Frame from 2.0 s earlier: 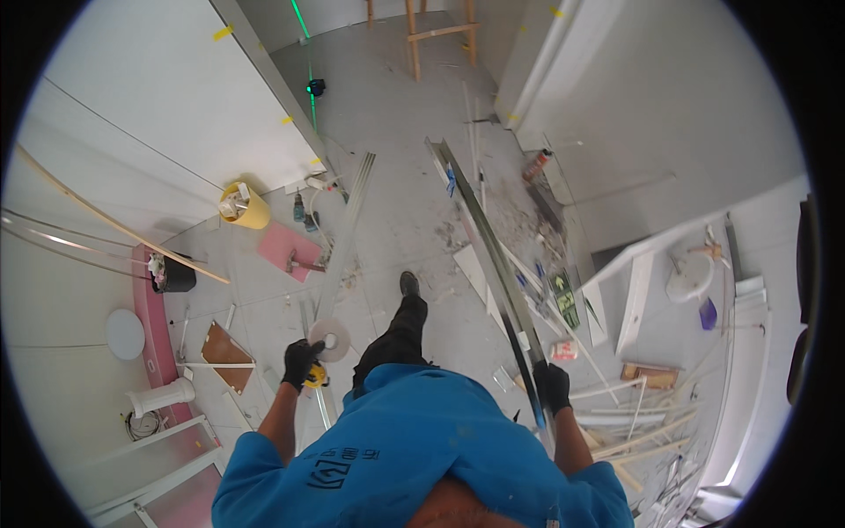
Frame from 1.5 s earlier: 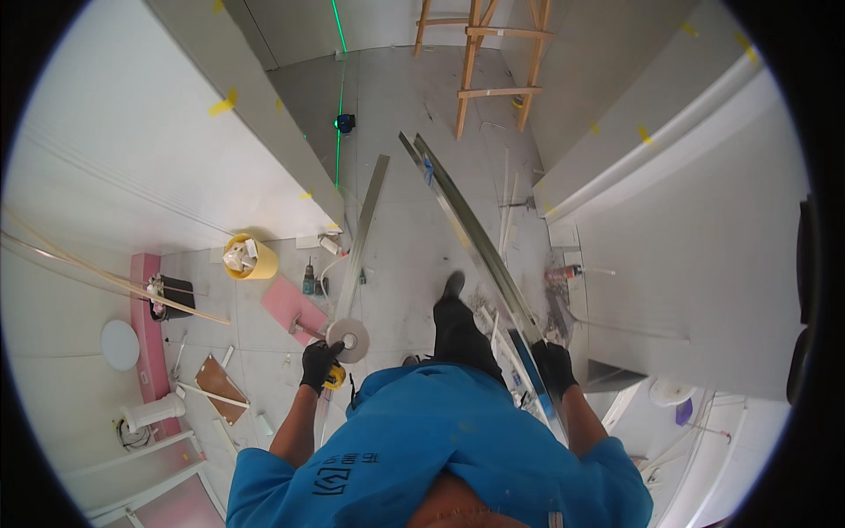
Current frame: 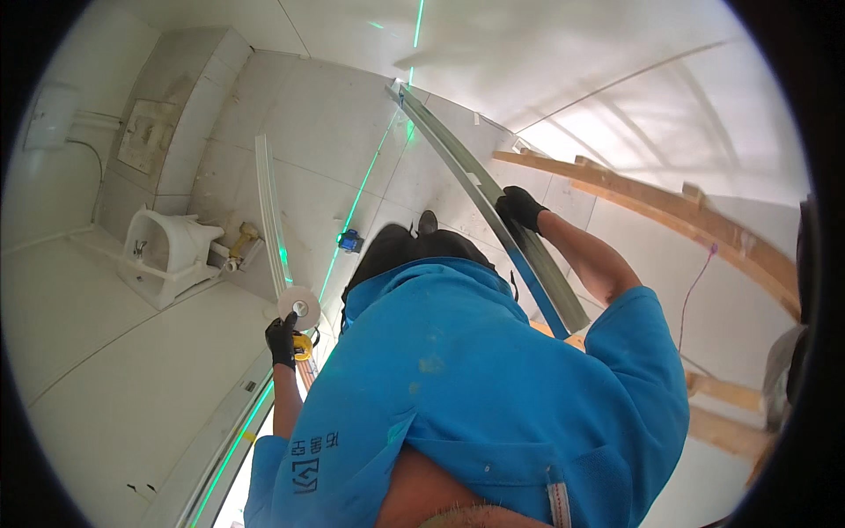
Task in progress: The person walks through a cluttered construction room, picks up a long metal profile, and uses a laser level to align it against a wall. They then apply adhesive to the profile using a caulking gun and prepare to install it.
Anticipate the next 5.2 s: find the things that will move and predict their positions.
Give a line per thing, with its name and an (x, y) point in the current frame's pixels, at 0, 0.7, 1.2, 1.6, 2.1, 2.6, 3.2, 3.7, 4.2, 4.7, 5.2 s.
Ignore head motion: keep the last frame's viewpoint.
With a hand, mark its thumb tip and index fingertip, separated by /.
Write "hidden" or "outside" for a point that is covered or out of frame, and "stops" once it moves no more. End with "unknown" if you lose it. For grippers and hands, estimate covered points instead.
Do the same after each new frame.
wide metal channel profile: (491, 205) (489, 153) (459, 127) (429, 170) (357, 289) (341, 377) (334, 430) (328, 471) (304, 483) (314, 485) (298, 496)
narrow ribbed metal profile: (279, 264) (240, 164) (226, 124) (229, 101) (260, 71) (345, 76) (446, 150) (457, 299) (458, 401) (448, 463) (399, 507)
pale pink tape roll: (300, 308) hidden hidden (200, 120) (216, 83) (297, 61) hidden hidden hidden (450, 455) (405, 499)
yellow tape measure: (302, 347) hidden hidden (171, 133) (187, 80) (269, 39) hidden hidden hidden hidden (417, 499)
strip of blue tape: hidden hidden hidden hidden hidden hidden hidden hidden (388, 486) (354, 521) (308, 522)
left hand: (290, 314)/(290, 320) (218, 205)/(212, 213) (195, 153)/(184, 162) (195, 121)/(188, 127) (217, 73)/(211, 74) (295, 52)/(297, 46) (435, 119)/(433, 107) (475, 307)/(479, 295) (454, 412)/(459, 404) (442, 457)/(447, 451) (407, 502)/(412, 498)
right hand: (499, 206)/(503, 208) (516, 154)/(516, 152) (481, 123)/(484, 127) (464, 175)/(465, 181) (380, 304)/(381, 309) (365, 385)/(363, 387) (354, 437)/(352, 436) (345, 474)/(343, 473) (298, 490)/(296, 488) (300, 485)/(298, 479) (293, 495)/(289, 490)

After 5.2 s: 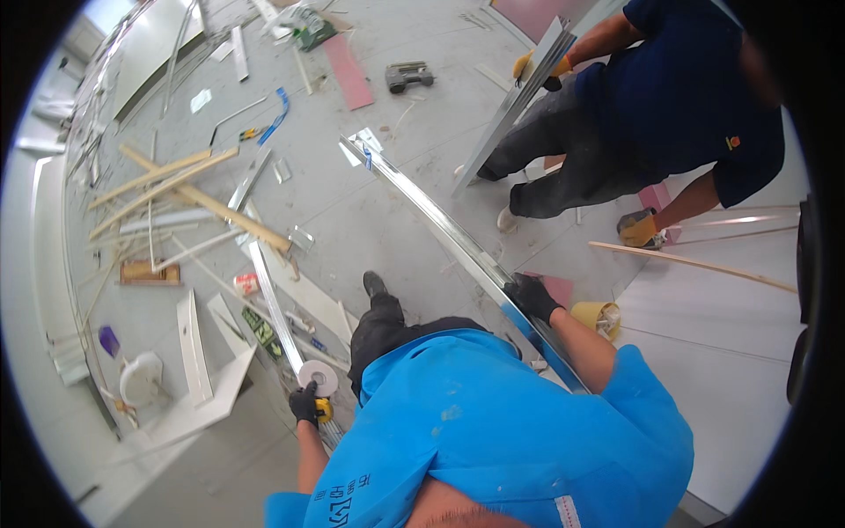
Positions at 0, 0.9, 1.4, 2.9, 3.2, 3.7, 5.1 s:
wide metal channel profile: (473, 260) (450, 134) (445, 71) outside outside (397, 30) (398, 55)
narrow ribbed metal profile: (284, 337) (273, 140) (292, 59) outside (406, 1) (414, 38) (417, 35)
pale pink tape roll: (317, 379) (273, 145) (296, 49) (413, 5) (427, 29) (434, 67) (427, 76)
yellow tape measure: (323, 409) (259, 161) (281, 55) outside (435, 5) (439, 43) hidden
strip of blue tape: (367, 156) (406, 37) outside (385, 9) (393, 34) (391, 65) (401, 88)
left hand: (313, 382)/(312, 388) (267, 177)/(259, 191) (282, 81)/(273, 90) (418, 10)/(426, 15) (432, 30)/(440, 36) (437, 67)/(446, 72) (429, 73)/(437, 85)
right hand: (506, 290)/(512, 289) (470, 170)/(476, 182) (459, 98)/(465, 109) outside outside outside (394, 4)/(391, 6)

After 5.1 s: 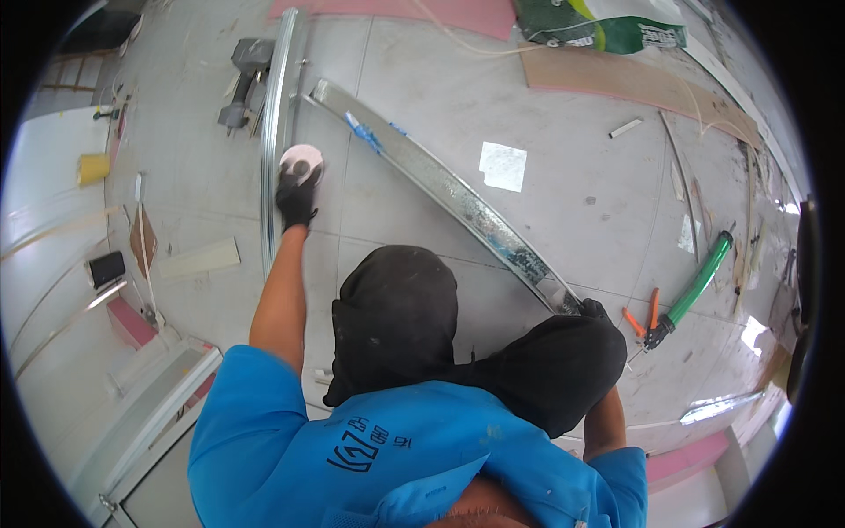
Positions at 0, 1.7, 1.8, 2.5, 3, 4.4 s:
wide metal channel profile: (456, 201) (529, 102) (543, 102) (567, 249) (620, 215) (563, 166)
strip of blue tape: (363, 133) (93, 39) hidden (409, 208) stops
green caulking gun: (695, 289) (695, 289) (695, 289) (695, 289) (695, 289) (652, 227)
left hand: (326, 184)/(296, 177) outside (86, 47)/(107, 36) (466, 206)/(492, 141) (509, 173)/(539, 143) (670, 250)/(669, 217)
right hand: (578, 316)/(580, 308) (594, 195)/(598, 184) (595, 184)/(598, 176) (536, 213)/(548, 213) (681, 289)/(689, 280) (675, 332)/(696, 311)

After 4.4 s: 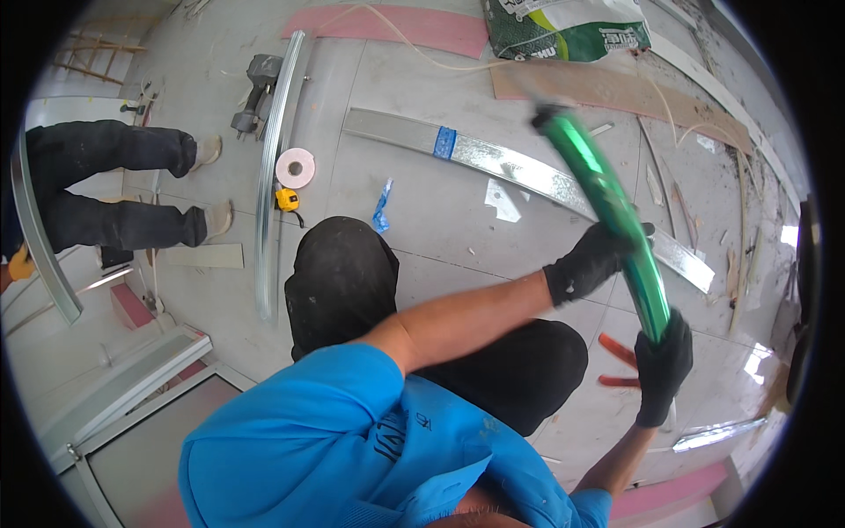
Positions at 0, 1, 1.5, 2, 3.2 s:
green caulking gun: (621, 224) (515, 148) (500, 134) (504, 135) (647, 345)
left hand: (629, 235)/(633, 209) (434, 109)/(459, 117) (420, 106)/(452, 109) (415, 112)/(447, 112) (649, 282)/(648, 303)
right hand: (650, 333)/(672, 307) (583, 226)/(567, 204) (559, 254)/(541, 208) (557, 239)/(553, 209) (617, 462)/(621, 443)

